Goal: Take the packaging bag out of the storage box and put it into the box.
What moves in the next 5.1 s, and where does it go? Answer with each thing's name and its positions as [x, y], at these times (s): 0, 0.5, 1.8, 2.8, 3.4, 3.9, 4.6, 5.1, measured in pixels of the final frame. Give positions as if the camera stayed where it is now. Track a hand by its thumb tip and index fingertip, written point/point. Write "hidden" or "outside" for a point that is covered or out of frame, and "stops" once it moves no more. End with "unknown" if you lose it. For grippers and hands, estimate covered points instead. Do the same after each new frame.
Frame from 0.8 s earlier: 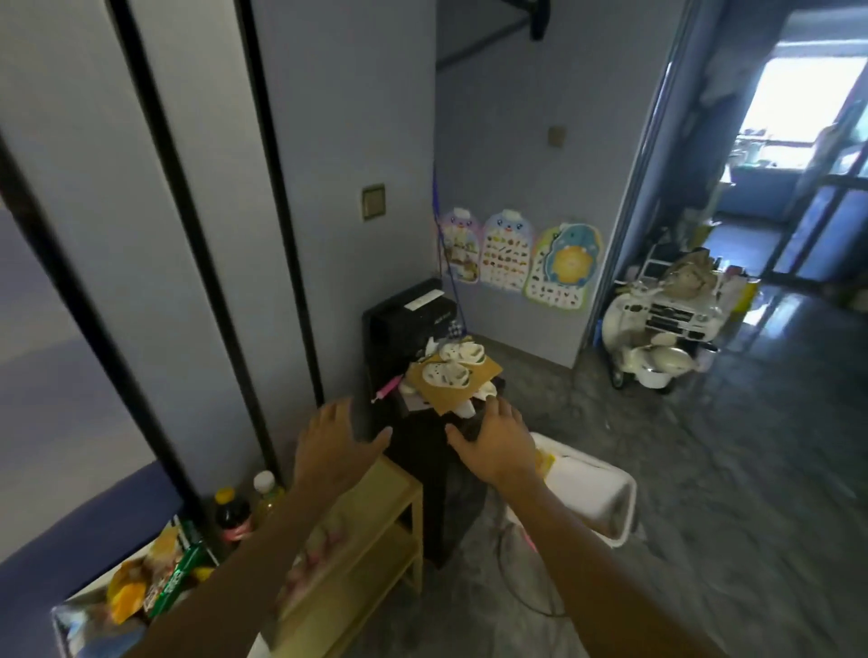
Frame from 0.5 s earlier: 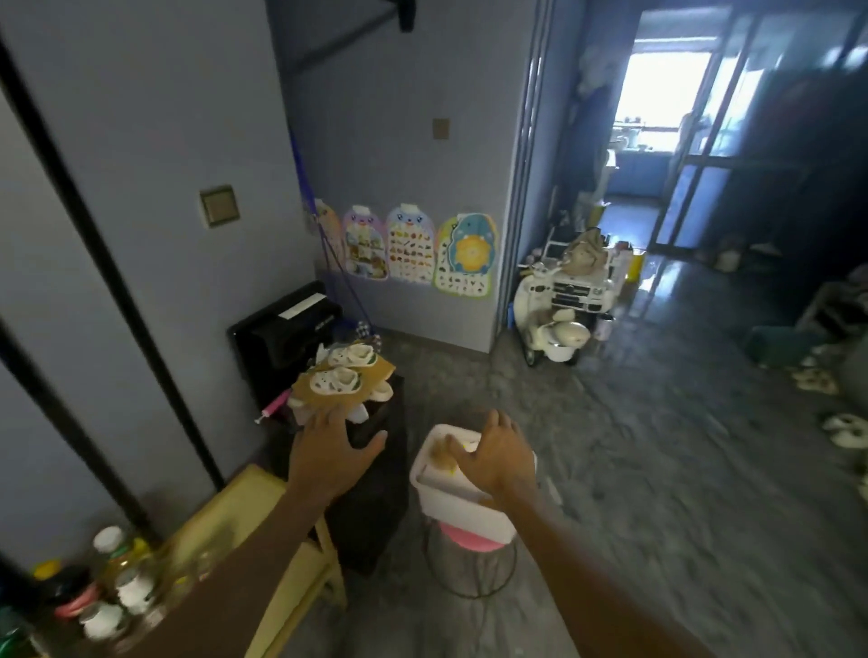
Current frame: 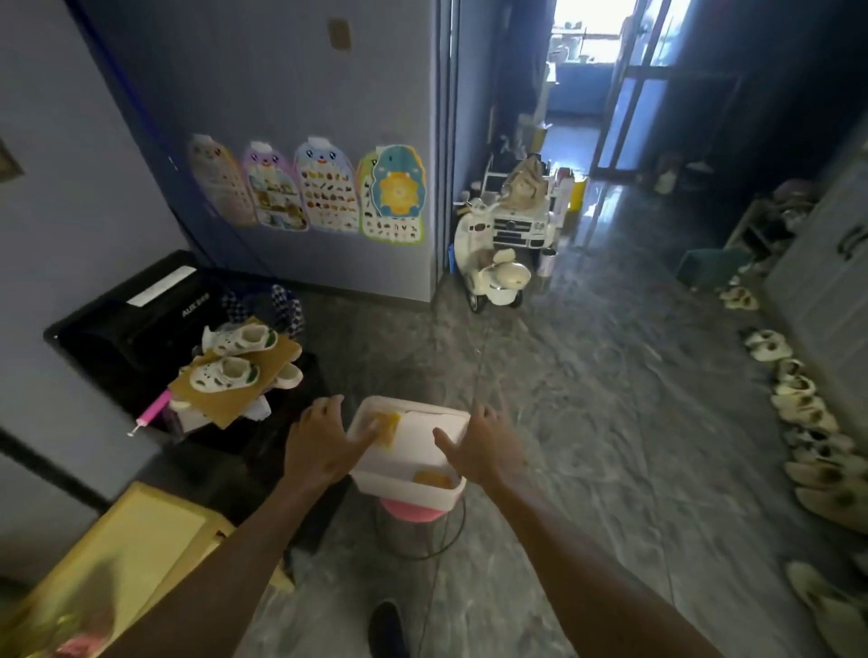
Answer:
yellow snack bag with a clear end: [381, 429] [381, 429] [392, 424] [274, 294] outside outside outside outside
small orange snack packet: [434, 479] [434, 479] [419, 455] [329, 285] outside outside outside hidden
left hand: [382, 421]/[339, 400] [394, 389]/[365, 394] [381, 429]/[372, 432] [257, 302]/[246, 322] outside outside outside outside
right hand: [435, 426]/[475, 411] [433, 411]/[465, 398] [427, 466]/[436, 461] [328, 303]/[344, 299] outside outside outside outside

